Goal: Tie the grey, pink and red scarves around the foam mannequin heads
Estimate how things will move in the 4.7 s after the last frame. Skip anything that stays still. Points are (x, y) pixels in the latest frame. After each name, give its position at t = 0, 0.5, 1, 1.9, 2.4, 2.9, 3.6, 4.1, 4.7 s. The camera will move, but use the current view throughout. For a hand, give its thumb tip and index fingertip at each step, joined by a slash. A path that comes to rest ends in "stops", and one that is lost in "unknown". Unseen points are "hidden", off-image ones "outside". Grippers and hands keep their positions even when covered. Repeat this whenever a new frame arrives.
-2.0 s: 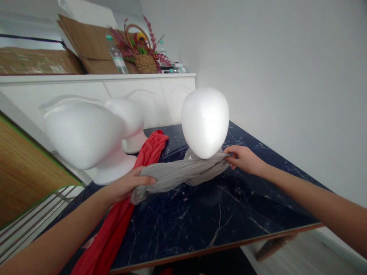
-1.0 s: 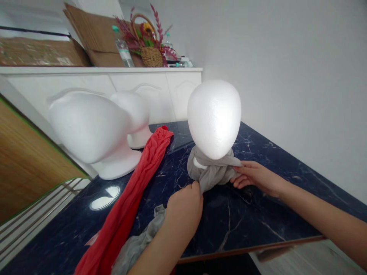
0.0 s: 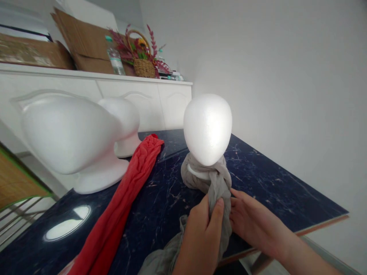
grey scarf: (218, 187) (225, 189) (225, 188) (255, 166) (242, 149) (244, 146) (246, 142) (228, 133) (228, 133)
white foam mannequin head: (208, 132) (208, 132) (208, 132) (239, 109) (228, 106) (227, 109) (227, 112) stops
left hand: (220, 200)/(225, 198) (230, 211)/(234, 222) (227, 243)/(225, 239) (226, 149)/(221, 131) (227, 160)/(222, 151) (231, 161)/(227, 155) (232, 161)/(228, 155) (212, 175)/(215, 177) (22, 178)/(40, 174)
right hand: (228, 193)/(217, 200) (223, 166)/(215, 167) (219, 164)/(219, 174) (228, 140)/(229, 123) (223, 125)/(227, 114) unknown

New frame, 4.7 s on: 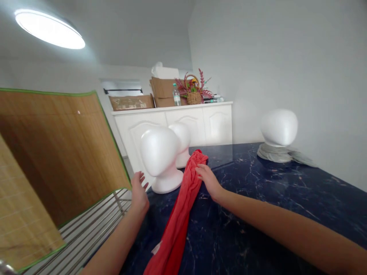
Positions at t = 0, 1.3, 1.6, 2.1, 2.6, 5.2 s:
pink scarf: (183, 205) (183, 205) (183, 205) (192, 181) (190, 180) hidden
white foam mannequin head: (161, 155) (251, 155) stops
left hand: (138, 174)/(143, 173) (251, 190)/(234, 169) (228, 174)/(220, 162) (207, 159)/(203, 154) (204, 149)/(202, 148) unknown
right hand: (196, 168)/(196, 167) (280, 158)/(269, 160) (287, 165)/(273, 164) (273, 178)/(271, 180) (276, 183)/(273, 184) (139, 137)/(136, 142)

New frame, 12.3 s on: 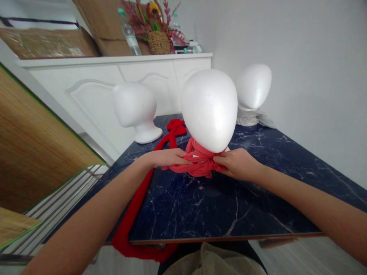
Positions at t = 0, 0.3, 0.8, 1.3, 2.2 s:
pink scarf: (200, 162) (199, 163) (201, 164) (202, 163) (207, 164)
white foam mannequin head: (210, 113) (210, 113) (210, 113) (210, 113) (200, 112)
left hand: (195, 167)/(190, 172) (197, 166)/(187, 176) (197, 168)/(195, 180) (202, 175)/(198, 188) (201, 152)/(187, 131)
right hand: (217, 168)/(218, 165) (218, 165)/(217, 160) (233, 187)/(221, 180) (214, 159)/(207, 161) unknown

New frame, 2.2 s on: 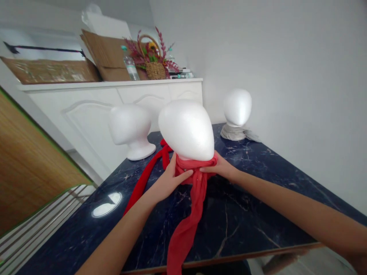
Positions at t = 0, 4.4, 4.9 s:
pink scarf: (198, 180) (252, 150) (252, 150)
long red scarf: (144, 174) (144, 174) (153, 141)
white foam mannequin head: (188, 133) (259, 116) (259, 116)
left hand: (192, 169)/(179, 148) (166, 135)/(163, 135) (153, 115)/(155, 117)

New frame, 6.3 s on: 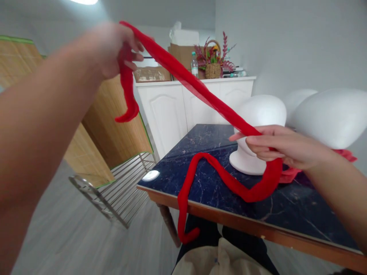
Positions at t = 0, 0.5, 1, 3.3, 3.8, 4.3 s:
long red scarf: (241, 125) (235, 98) (217, 58) (312, 107) (304, 120) (328, 73)
right hand: (246, 140)/(234, 141) (232, 112)/(239, 112) (185, 25)/(187, 56) unknown

